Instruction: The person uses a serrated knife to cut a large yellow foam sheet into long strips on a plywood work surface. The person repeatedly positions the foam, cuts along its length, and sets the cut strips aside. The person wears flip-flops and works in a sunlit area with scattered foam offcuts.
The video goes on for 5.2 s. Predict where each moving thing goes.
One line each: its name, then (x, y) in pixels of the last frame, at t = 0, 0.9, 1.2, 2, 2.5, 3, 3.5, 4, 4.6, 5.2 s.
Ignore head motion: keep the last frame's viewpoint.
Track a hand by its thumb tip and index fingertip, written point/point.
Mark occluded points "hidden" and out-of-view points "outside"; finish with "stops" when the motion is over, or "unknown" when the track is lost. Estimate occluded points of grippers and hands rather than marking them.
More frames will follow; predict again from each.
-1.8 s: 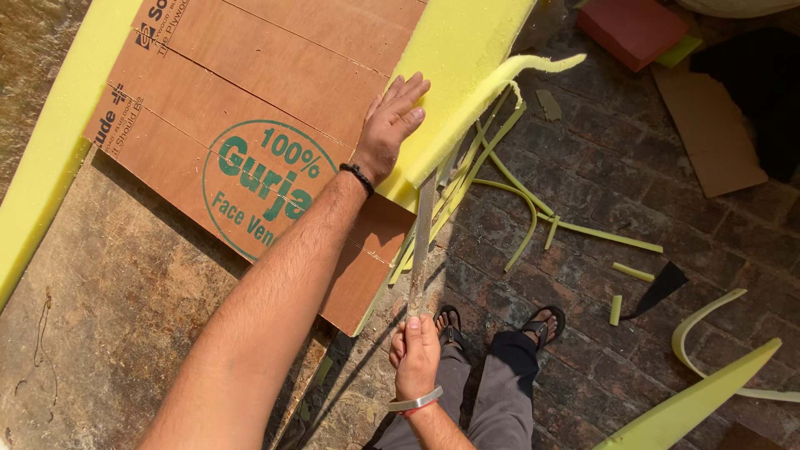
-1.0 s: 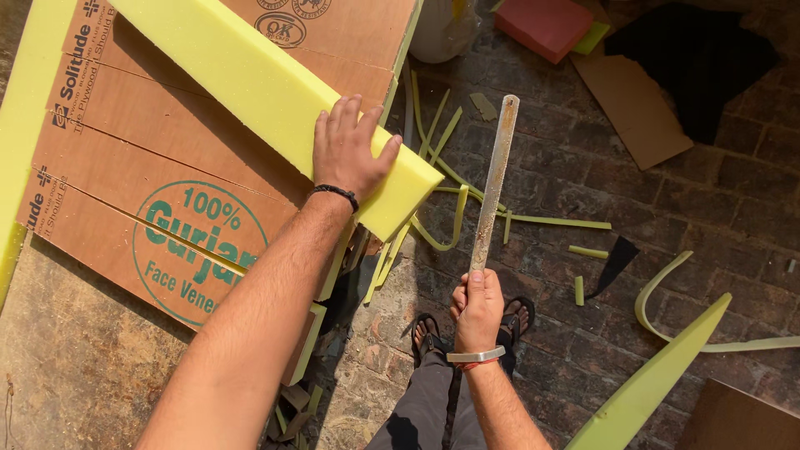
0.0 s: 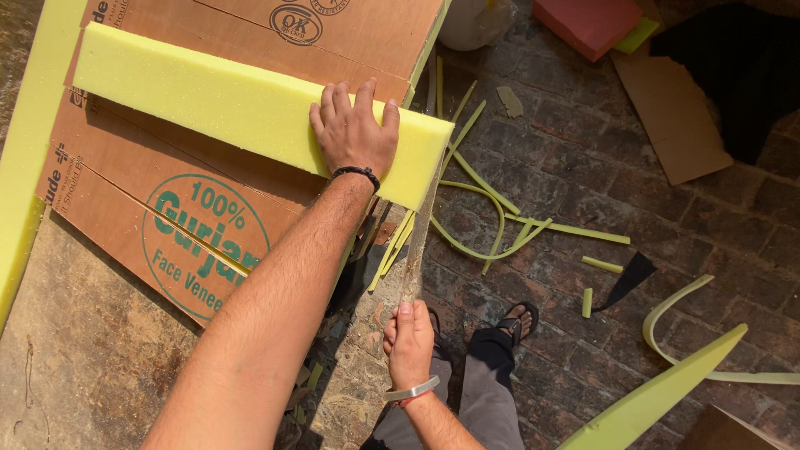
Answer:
long serrated steel blade: (422, 225) (470, 79) (457, 65) (411, 135) (396, 174) (405, 131) (400, 90) (381, 151) (370, 236) (373, 169)
yellow foam-padded plywood strip: (262, 112) (263, 247) (288, 201) (303, 187) (317, 183) (351, 157) (357, 119) (345, 147) (319, 146) (341, 126)
left hand: (389, 102)/(365, 82) (391, 143)/(364, 91) (400, 82)/(365, 45) (398, 80)/(362, 42) (373, 94)/(358, 54) (373, 131)/(362, 86) (391, 63)/(375, 22) (368, 36)/(357, 0) (336, 215)/(321, 174) (353, 141)/(346, 103)
right hand: (413, 275)/(404, 291) (462, 175)/(450, 188) (449, 155)/(438, 168) (403, 192)/(393, 207) (390, 238)/(384, 253) (399, 201)/(391, 215) (399, 195)/(391, 211) (376, 252)/(369, 267) (370, 294)/(363, 306) (370, 286)/(363, 302)

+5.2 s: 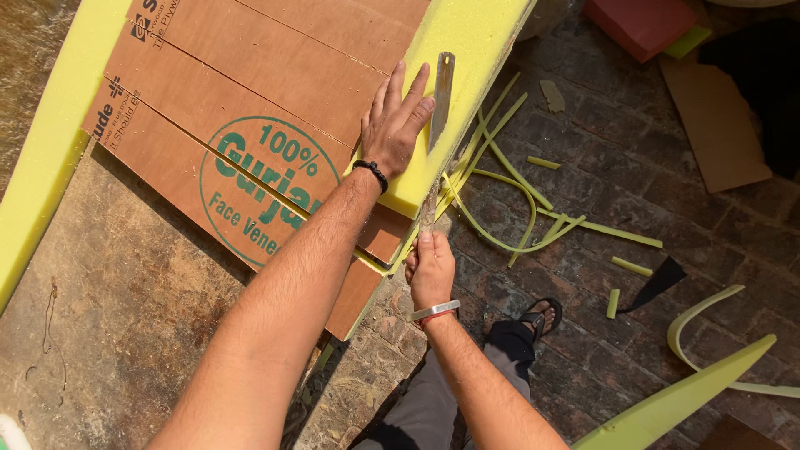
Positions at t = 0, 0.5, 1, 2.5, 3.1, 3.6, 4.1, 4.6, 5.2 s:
long serrated steel blade: (438, 140) (418, 241) (599, 215) outside (542, 261) (466, 167) (517, 96) (471, 31) (523, 32)
yellow foam-padded plywood strip: (460, 69) (459, 59) (470, 47) outside hidden hidden hidden hidden hidden
yellow foam-padded plywood strip: (225, 206) (225, 206) (225, 206) hidden (207, 201) (180, 172) (223, 143) (252, 140) (297, 152)
left hand: (431, 104)/(424, 68) (411, 81)/(427, 63) (426, 179)/(371, 132) outside (334, 252)/(309, 244) (312, 196)/(273, 201) (377, 175)/(336, 146) (368, 244)/(376, 200) (406, 173)/(371, 127)
right hand: (420, 260)/(412, 276) (415, 319)/(408, 335) (583, 304)/(568, 316) outside (573, 371)/(563, 391) (510, 264)/(504, 285) (553, 188)/(544, 209) (529, 108)/(528, 127) (557, 123)/(552, 143)

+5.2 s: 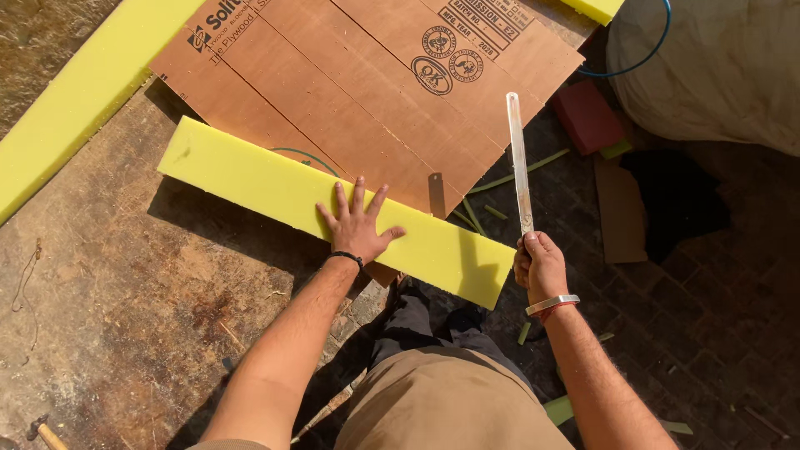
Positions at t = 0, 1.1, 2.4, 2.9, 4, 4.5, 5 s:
long serrated steel blade: (519, 162) (528, 233) (451, 230) (521, 220) (551, 85) (545, 56) (504, 109)
yellow foam-padded plywood strip: (335, 212) (334, 170) (330, 165) (326, 172) (449, 170) stops
left hand: (406, 233)/(385, 187) (467, 224)/(456, 221) (439, 167)/(430, 133) (452, 150)/(435, 120) (510, 94)/(502, 57) (502, 97)/(496, 58) (506, 90)/(494, 55)
right hand: (528, 233)/(521, 246) (528, 293)/(520, 302) (454, 279)/(449, 292) (493, 288)/(484, 295) (532, 142)/(521, 151) (515, 136)/(503, 147) (486, 179)/(477, 189)

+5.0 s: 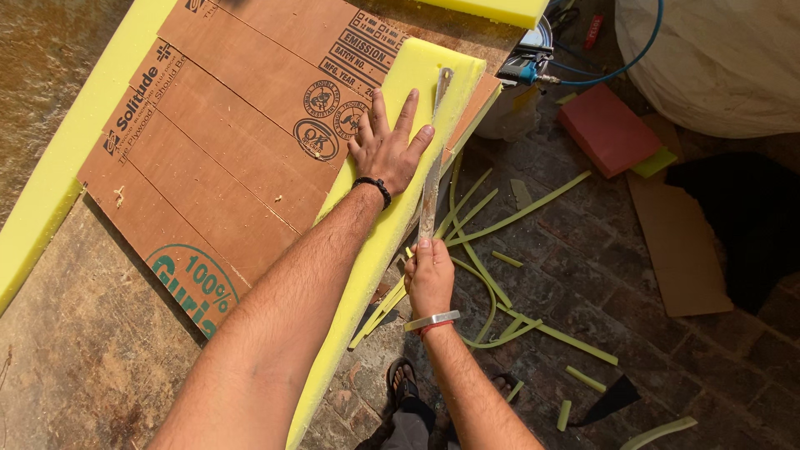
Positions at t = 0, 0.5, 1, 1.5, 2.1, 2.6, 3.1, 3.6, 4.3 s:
long serrated steel blade: (435, 153) (395, 274) (445, 166) (415, 229) (397, 252) (375, 271) (357, 304) (313, 379) (510, 385)
yellow foam-padded plywood strip: (375, 238) (372, 236) (395, 200) (405, 191) (380, 229) (367, 240) (368, 261) (367, 270) (367, 236)
left hand: (432, 129)/(413, 91) (401, 104)/(400, 80) (393, 212)/(380, 171) (401, 187)/(396, 149) (364, 249)/(364, 201) (333, 309)/(329, 265) (332, 294)/(339, 253) (317, 287)/(340, 248) (454, 390)/(474, 342)
right hand: (427, 240)/(417, 254) (393, 340)/(385, 354) (422, 260)/(409, 273) (398, 311)/(388, 324) (382, 343)/(375, 356) (355, 369)/(345, 380) (327, 403)/(318, 414) (293, 446)/outside (447, 441)/(435, 442)

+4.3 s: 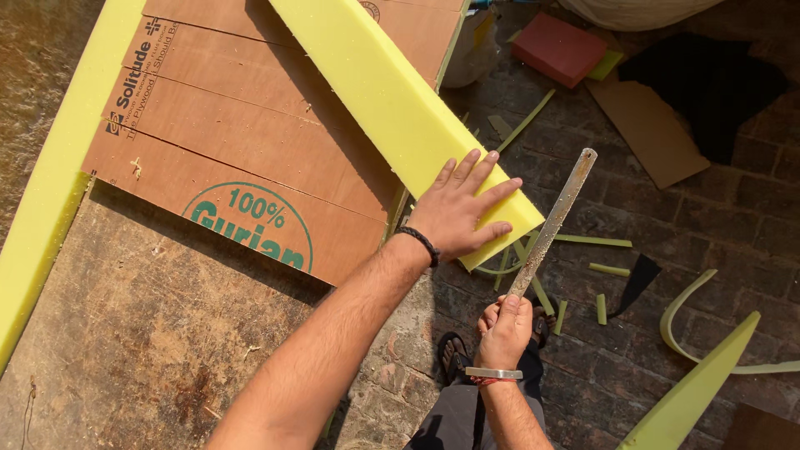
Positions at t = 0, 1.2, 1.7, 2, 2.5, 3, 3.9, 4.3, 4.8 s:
long serrated steel blade: (552, 222) (465, 117) (454, 201) (477, 145) outside (491, 18) (436, 71) (422, 88) (405, 70)
yellow foam-padded plywood strip: (394, 106) (310, 102) (308, 101) (303, 98) (347, 145) (372, 108) (385, 113) (386, 99) (378, 100)
left hand: (509, 225)/(514, 175) (434, 122)/(405, 85) (445, 116)/(411, 84) (453, 111)/(418, 78) (475, 89)/(454, 44) (428, 15)/outside (418, 33)/(387, 6) (409, 2)/outside (378, 138)/(365, 102)
right hand: (513, 297)/(501, 305) (465, 224)/(457, 242) (456, 267)/(451, 282) (473, 236)/(464, 249) (505, 91)/(497, 103) (490, 98)/(484, 111) (437, 129)/(432, 141) (428, 155)/(422, 169) (416, 168)/(412, 183)

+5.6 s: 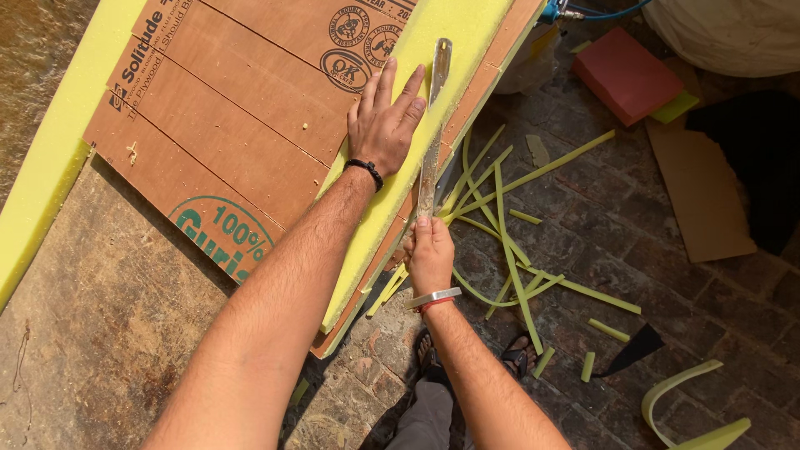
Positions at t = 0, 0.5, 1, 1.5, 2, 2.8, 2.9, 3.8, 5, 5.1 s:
long serrated steel blade: (434, 129) (409, 186) (382, 260) (357, 327) (365, 328) outside outside outside (612, 419) (624, 394)
yellow foam-padded plywood strip: (410, 131) (390, 168) (350, 220) (336, 248) (334, 258) (433, 298) (531, 406) hidden hidden hidden
left hand: (422, 103)/(419, 70) (417, 84)/(400, 41) (344, 256)/(337, 214) (346, 246)/(344, 205) (322, 233)/(343, 198) (379, 311)/(356, 275) (394, 351)/(378, 309) outside (420, 269)/(407, 223) (431, 260)/(404, 201)
right hand: (419, 234)/(411, 247) (394, 287)/(387, 300) (371, 341)/(368, 352) (347, 387)/(344, 402) (363, 426)/(359, 439) outside outside outside outside outside

